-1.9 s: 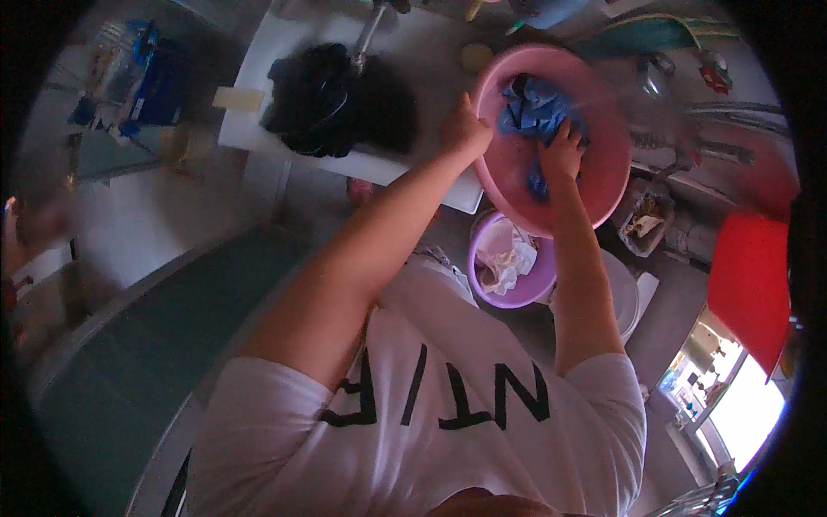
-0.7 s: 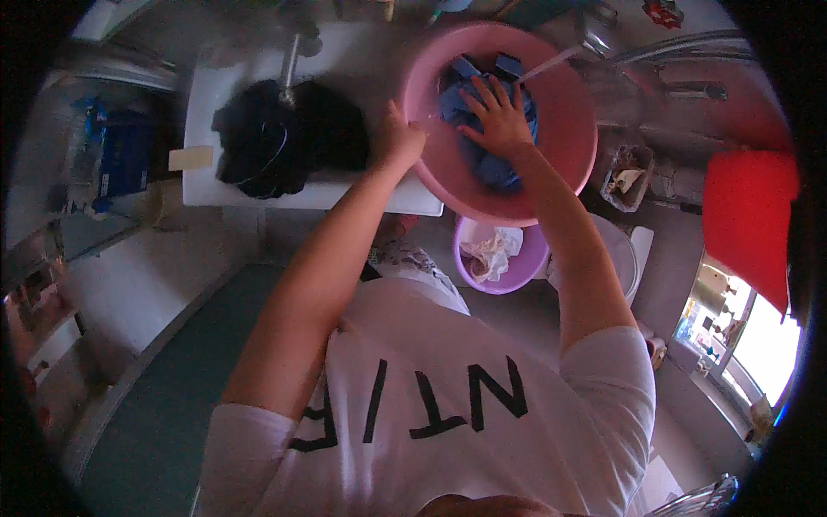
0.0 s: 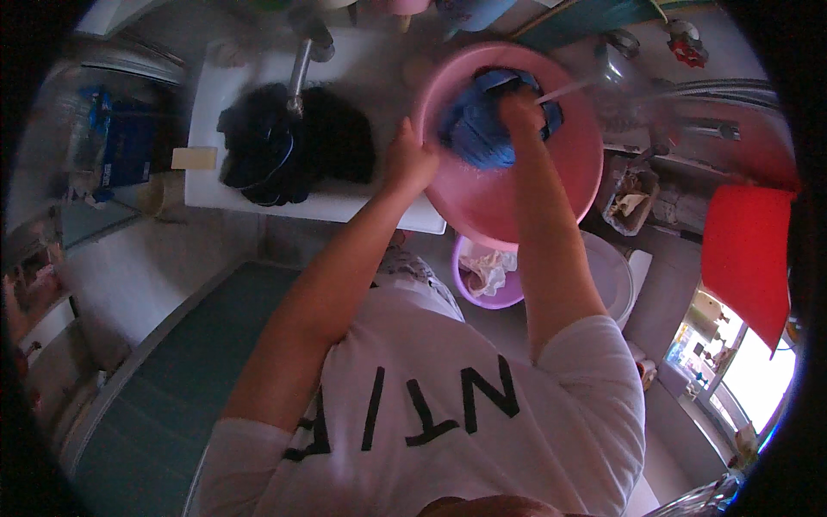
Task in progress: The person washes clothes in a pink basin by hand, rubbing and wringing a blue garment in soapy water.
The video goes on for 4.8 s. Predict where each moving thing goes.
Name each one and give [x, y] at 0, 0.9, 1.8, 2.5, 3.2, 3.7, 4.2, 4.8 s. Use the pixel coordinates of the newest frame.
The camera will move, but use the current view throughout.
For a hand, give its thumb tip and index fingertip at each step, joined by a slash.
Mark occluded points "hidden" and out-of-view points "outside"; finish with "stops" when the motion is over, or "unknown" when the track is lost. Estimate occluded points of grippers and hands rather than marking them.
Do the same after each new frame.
blue garment: [491, 119] [499, 158] [486, 131] [520, 143] [469, 134] [479, 114] [513, 128] [486, 142]
left hand: [426, 142]/[416, 125] [434, 137]/[421, 118] [432, 138]/[417, 119] [420, 133]/[409, 116] [418, 136]/[410, 118] [415, 139]/[404, 117] [413, 135]/[404, 113] [419, 135]/[410, 114]
right hand: [514, 98]/[521, 92] [544, 154]/[540, 146] [498, 94]/[512, 94] [575, 117]/[583, 118] [470, 133]/[481, 104] [496, 99]/[510, 92] [577, 113]/[566, 121] [467, 162]/[482, 141]

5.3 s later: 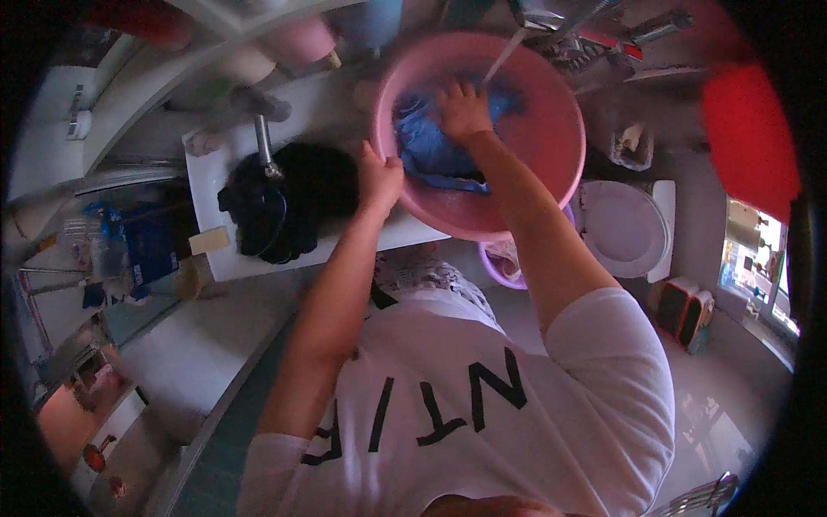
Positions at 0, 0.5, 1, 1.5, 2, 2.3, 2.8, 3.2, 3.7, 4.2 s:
blue garment: [446, 136] [445, 128] [477, 139] [448, 143] [453, 116] [460, 108] [515, 105] [471, 145] [462, 134] [466, 120]
left hand: [391, 156]/[376, 141] [389, 155]/[373, 142] [385, 150]/[370, 136] [388, 152]/[372, 140] [392, 154]/[376, 140] [391, 151]/[378, 138] [416, 144]/[391, 124] [417, 143]/[396, 125] [396, 153]/[371, 133] [393, 149]/[373, 134]
right hand: [430, 113]/[434, 88] [448, 82]/[456, 62] [511, 63]/[517, 52] [432, 143]/[434, 117] [453, 103]/[462, 95] [479, 85]/[484, 79] [577, 63]/[579, 57] [481, 126]/[478, 105] [441, 130]/[442, 91] [465, 81]/[484, 75]

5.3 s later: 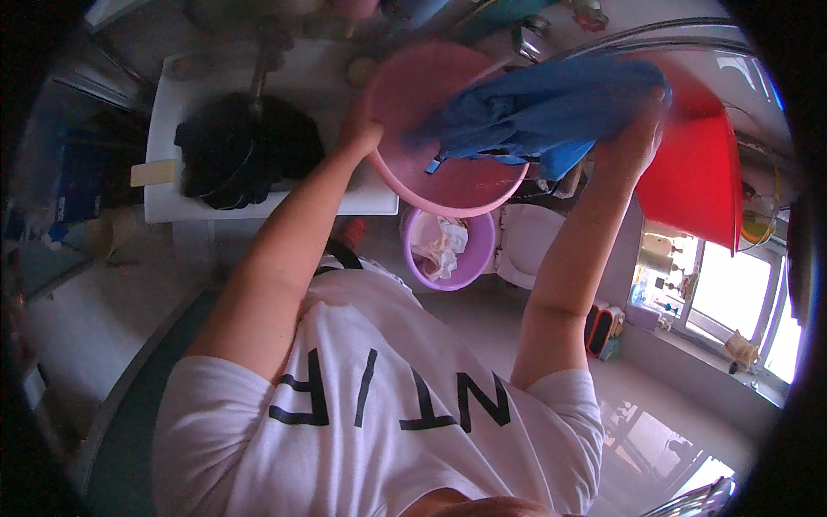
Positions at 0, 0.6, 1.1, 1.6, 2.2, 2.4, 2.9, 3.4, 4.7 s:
blue garment: [543, 110] [430, 138] [426, 143] [426, 118] [451, 114] [459, 107] [411, 123] [425, 115] [445, 124]
left hand: [379, 122]/[375, 84] [377, 122]/[361, 106] [374, 123]/[361, 104] [383, 126]/[363, 104] [384, 121]/[368, 102] [386, 118]/[371, 100] [384, 121]/[368, 100] [370, 123]/[361, 106] [358, 120]/[352, 104]
right hand: [656, 92]/[637, 76] [459, 136]/[460, 124] [403, 116]/[421, 92] [438, 83]/[457, 76] [508, 99]/[510, 104] [520, 89]/[522, 91] [423, 137]/[427, 119] [405, 114]/[418, 93] [532, 124]/[522, 124]

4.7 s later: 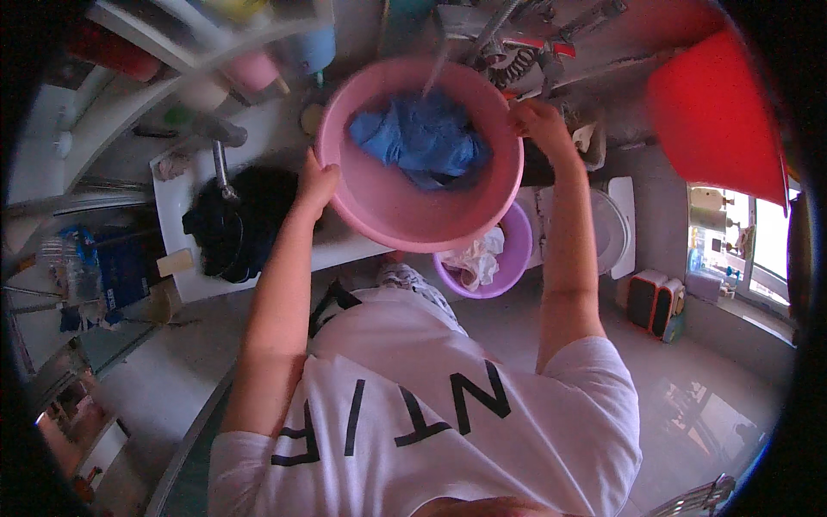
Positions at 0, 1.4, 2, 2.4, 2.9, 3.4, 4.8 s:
pink plastic basin: [420, 153] [360, 205] [357, 210] stops
blue garment: [423, 138] [423, 138] [364, 196] [370, 189] [370, 187] [348, 185] [360, 177]
left hand: [333, 165]/[324, 149] [272, 221]/[267, 205] [348, 183]/[338, 152] [366, 178]/[355, 153] [362, 182]/[335, 172] [310, 172]/[352, 171] [361, 213]/[347, 186]
right hand: [517, 106]/[509, 109] [446, 143]/[451, 133] [370, 180]/[382, 155] [375, 180]/[388, 154] [394, 174]/[410, 167] [323, 246]/[324, 210] [349, 235]/[366, 203]

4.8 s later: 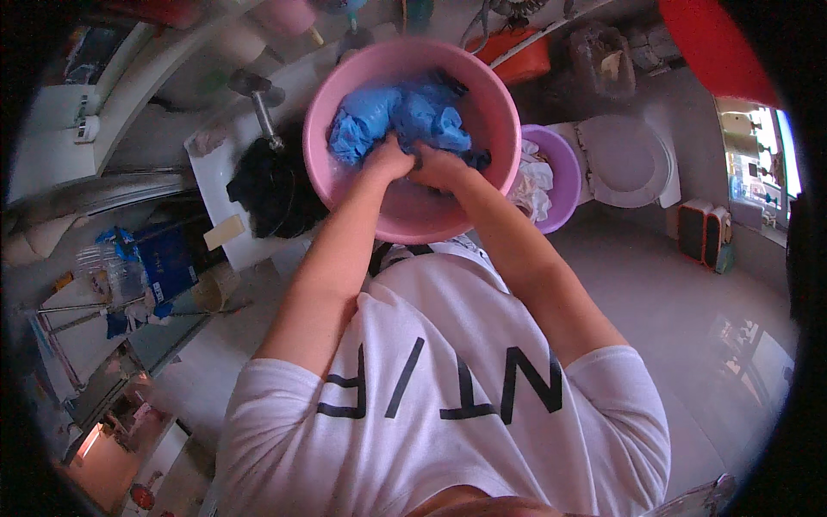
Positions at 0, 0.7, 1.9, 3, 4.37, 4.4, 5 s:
blue garment: [403, 120] [390, 128] [391, 139] [385, 135] [376, 148] [378, 148] [404, 141]
left hand: [411, 153]/[392, 131] [382, 128]/[383, 142] [387, 139]/[376, 144] [389, 132]/[381, 140] [346, 121]/[363, 115] [350, 119]/[369, 113] [388, 131]/[366, 109]
right hand: [404, 173]/[415, 142] [435, 124]/[454, 113] [437, 122]/[460, 104] [416, 124]/[427, 111] [377, 146]/[368, 133] [369, 155]/[361, 142] [444, 105]/[459, 90]

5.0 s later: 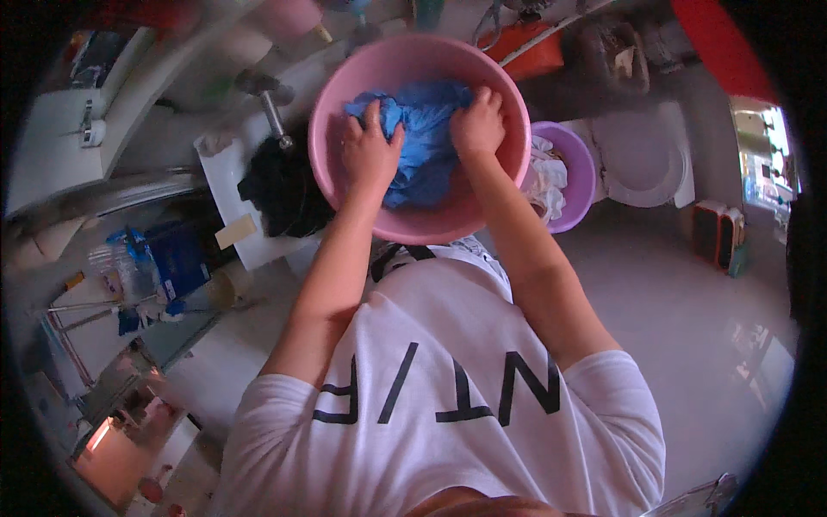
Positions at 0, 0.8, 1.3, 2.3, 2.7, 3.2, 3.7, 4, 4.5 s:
left hand: [400, 130]/[376, 107] [397, 132]/[376, 137] [388, 115]/[410, 113] [407, 128]/[385, 116] unknown
right hand: [457, 103]/[471, 87] [447, 104]/[460, 101] [374, 165]/[382, 138] [428, 119]/[433, 94] [360, 146]/[367, 130] [406, 121]/[415, 106] [416, 129]/[415, 100] [422, 131]/[422, 106] [415, 133]/[437, 120]

